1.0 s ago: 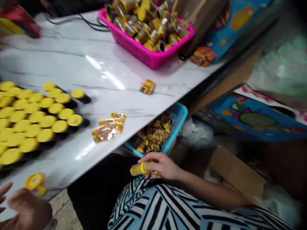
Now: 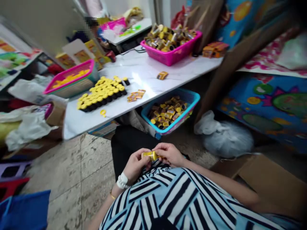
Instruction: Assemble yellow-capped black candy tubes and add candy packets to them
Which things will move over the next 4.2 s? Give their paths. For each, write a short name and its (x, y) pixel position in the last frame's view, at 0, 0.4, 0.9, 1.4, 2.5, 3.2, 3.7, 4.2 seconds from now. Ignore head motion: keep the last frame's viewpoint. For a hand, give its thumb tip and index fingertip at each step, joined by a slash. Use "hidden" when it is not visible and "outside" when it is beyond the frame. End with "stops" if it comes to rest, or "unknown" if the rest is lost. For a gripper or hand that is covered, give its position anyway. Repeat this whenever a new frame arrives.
yellow-capped tube with yellow label: (150, 156) (145, 161) (137, 156) (122, 158) (98, 155) (111, 148) (133, 112) (144, 75)
yellow printed label sleeve: (155, 150) (155, 165) (151, 162) (136, 164) (110, 158) hidden hidden (151, 88)
left hand: (151, 156)/(152, 155) (141, 157)/(146, 158) (129, 153)/(138, 156) (114, 157)/(124, 159) (94, 151)/(102, 155) (108, 144)/(116, 155) (125, 129)/(135, 133) (115, 133)/(123, 136)
right hand: (155, 151)/(153, 152) (147, 160)/(148, 158) (143, 152)/(143, 150) (129, 155)/(127, 152) (105, 151)/(106, 148) (114, 154)/(110, 144) (135, 118)/(131, 110) (144, 79)/(144, 72)

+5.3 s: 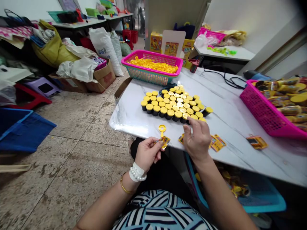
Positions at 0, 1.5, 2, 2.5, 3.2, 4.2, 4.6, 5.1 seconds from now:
yellow printed label sleeve: (165, 142) (160, 177) (157, 165) (147, 161) (169, 164) (154, 163) (154, 164) (157, 165)
yellow-capped black tube: (202, 123) (202, 123) (202, 123) (202, 123) (201, 121) (166, 171) (165, 172) (167, 167)
left hand: (165, 141)/(162, 145) (159, 179)/(156, 177) (152, 166)/(154, 168) (146, 161)/(147, 163) (168, 164)/(166, 170) (155, 160)/(153, 162) (154, 162)/(153, 164) (158, 164)/(157, 166)
right hand: (186, 127)/(189, 119) (161, 171)/(159, 164) (160, 161)/(159, 169) (149, 163)/(149, 170) (202, 123)/(207, 117) (163, 169)/(162, 165) (161, 178)/(161, 166) (169, 167)/(169, 162)

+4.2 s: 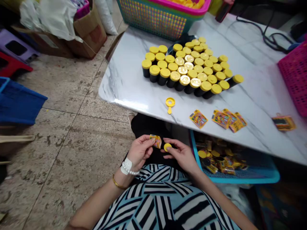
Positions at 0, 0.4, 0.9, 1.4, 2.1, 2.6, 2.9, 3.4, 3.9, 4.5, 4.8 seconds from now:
yellow printed label sleeve: (155, 141) (156, 142) (159, 143) (159, 141) (159, 140) (160, 144) (165, 148) stops
yellow-capped black tube: (167, 148) (167, 150) (168, 145) (170, 142) (167, 141) (166, 145) (168, 148) (166, 149) (170, 147) (167, 148) (167, 147)
left hand: (157, 139)/(154, 140) (156, 141)/(154, 142) (160, 142)/(159, 144) (160, 140)/(158, 140) (159, 139)/(159, 141) (158, 140)/(158, 144) (163, 151)/(160, 137) (166, 149)/(165, 145) (171, 149)/(170, 144) (167, 147)/(168, 144) (171, 152)/(171, 145)
right hand: (166, 147)/(164, 142) (163, 157)/(164, 144) (173, 146)/(172, 140) (173, 144)/(175, 139) (171, 144)/(173, 139) (168, 148)/(171, 142) (173, 154)/(175, 145) (173, 155)/(169, 147) (175, 154)/(175, 145) (173, 155)/(171, 146) (171, 151)/(172, 146)

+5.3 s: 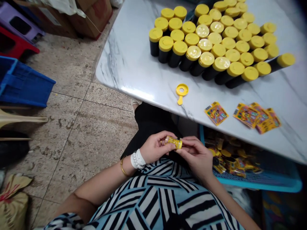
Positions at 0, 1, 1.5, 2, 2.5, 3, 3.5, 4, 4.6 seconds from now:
yellow printed label sleeve: (172, 142) (178, 148) (215, 150) hidden hidden hidden hidden hidden hidden
yellow-capped black tube: (175, 142) (179, 148) (216, 154) hidden hidden hidden hidden hidden hidden
yellow printed label sleeve: (216, 113) (216, 113) (216, 113) (215, 109) (182, 139) (194, 133) (183, 138) (184, 138) (184, 135)
left hand: (179, 147)/(178, 141) (181, 139)/(175, 146) (224, 150)/(217, 158) (218, 141)/(208, 145) (194, 139)/(187, 142) (182, 135)/(182, 141) (183, 135)/(180, 136) (175, 135)/(176, 135) (179, 139)/(178, 134)
right hand: (178, 150)/(181, 143) (182, 150)/(181, 145) (220, 162)/(222, 159) (213, 128)/(217, 113) (200, 149)/(206, 132) (200, 142)/(196, 152) (188, 145)/(184, 151) (190, 136)/(188, 148) (187, 135)/(185, 143)

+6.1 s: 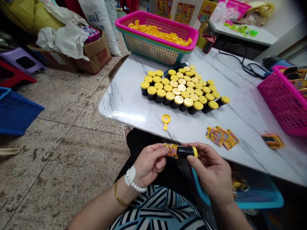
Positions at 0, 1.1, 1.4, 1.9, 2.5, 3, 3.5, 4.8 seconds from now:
yellow printed label sleeve: (171, 151) (166, 155) (165, 157) (162, 162) (168, 165) (172, 166) (167, 165) (171, 170)
yellow-capped black tube: (187, 152) (178, 160) (177, 159) (169, 165) (171, 165) (175, 167) (170, 166) (173, 172)
left hand: (172, 148)/(170, 151) (166, 149)/(163, 154) (164, 153)/(166, 159) (170, 169)/(169, 159) (174, 166)/(172, 161) (178, 172)/(181, 165) (173, 170)/(175, 163) (174, 166)/(169, 170)
right hand: (187, 156)/(188, 146) (175, 167)/(180, 156) (174, 164)/(179, 155) (171, 173)/(170, 160) (177, 173)/(175, 160) (179, 173)/(181, 164) (174, 172)/(175, 164) (175, 176)/(174, 167)

